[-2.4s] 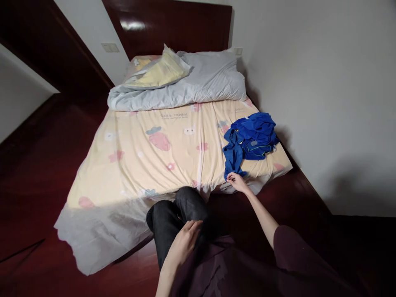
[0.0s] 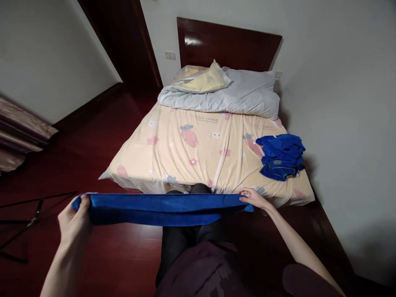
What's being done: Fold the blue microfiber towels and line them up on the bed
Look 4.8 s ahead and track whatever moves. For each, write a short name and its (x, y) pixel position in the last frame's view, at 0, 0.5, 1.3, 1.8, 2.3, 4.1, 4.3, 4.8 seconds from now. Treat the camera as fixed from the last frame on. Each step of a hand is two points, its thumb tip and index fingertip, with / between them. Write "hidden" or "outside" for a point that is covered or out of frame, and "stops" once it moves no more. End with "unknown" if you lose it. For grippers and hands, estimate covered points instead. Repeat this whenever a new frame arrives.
blue microfiber towel: (167, 209) (197, 173) (204, 168) (199, 151) (194, 137) (195, 159) stops
left hand: (92, 190)/(93, 197) (123, 146)/(122, 142) (126, 138)/(126, 137) unknown
right hand: (239, 199)/(239, 197) (271, 169)/(271, 170) (290, 167)/(291, 167) (264, 142)/(263, 142) (247, 151)/(244, 149) (226, 172)/(221, 171) (195, 160)/(192, 153) (200, 162)/(202, 156)

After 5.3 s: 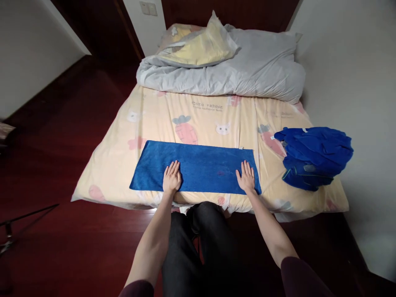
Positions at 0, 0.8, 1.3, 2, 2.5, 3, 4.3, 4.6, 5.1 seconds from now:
blue microfiber towel: (197, 167) (202, 169) (205, 169) (201, 169) (204, 169) (202, 171) (195, 170) (197, 170) (197, 167)
left hand: (179, 172)/(180, 162) (216, 171)/(216, 161) (164, 166)/(161, 157) (224, 167)/(225, 158) (189, 157)/(188, 148) (161, 149)/(157, 141) (160, 149)/(154, 142) (150, 168)/(148, 160) (145, 204)/(137, 193)
right hand: (237, 171)/(242, 162) (238, 171)/(242, 162) (238, 171)/(242, 162) (239, 172)/(242, 162) (239, 172)/(242, 162) (239, 172)/(241, 162) (241, 154)/(247, 147) (244, 161)/(248, 154) (255, 192)/(255, 181)

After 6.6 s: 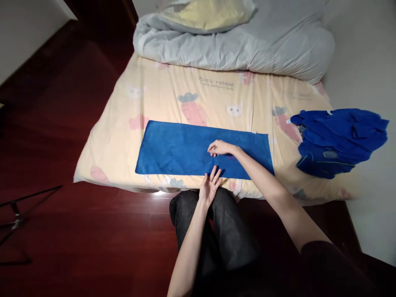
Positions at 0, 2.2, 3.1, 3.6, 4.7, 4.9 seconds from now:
blue microfiber towel: (204, 151) (210, 150) (264, 163) (282, 199) (225, 133) (220, 151)
left hand: (208, 172)/(214, 165) (207, 184)/(212, 187) (199, 91)/(172, 112) (218, 194)/(192, 183) unknown
right hand: (209, 152)/(207, 153) (210, 114)/(215, 109) outside/(386, 113) outside (263, 152)/(269, 150) (247, 175)/(252, 172)

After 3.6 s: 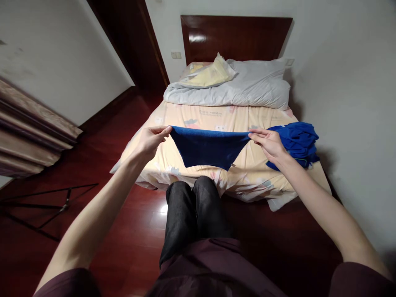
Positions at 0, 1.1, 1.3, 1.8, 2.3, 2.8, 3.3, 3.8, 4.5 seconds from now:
blue microfiber towel: (209, 147) (203, 134) (204, 149) (204, 150) (204, 153) (204, 153) (205, 155) (205, 154) (203, 150)
right hand: (246, 135)/(249, 131) (224, 144)/(228, 143) (221, 164)/(225, 163) (221, 166)/(229, 166) (221, 169)/(228, 168) (218, 150)/(225, 147) (219, 138)/(224, 137) (217, 134)/(219, 133) (206, 159)/(205, 151)

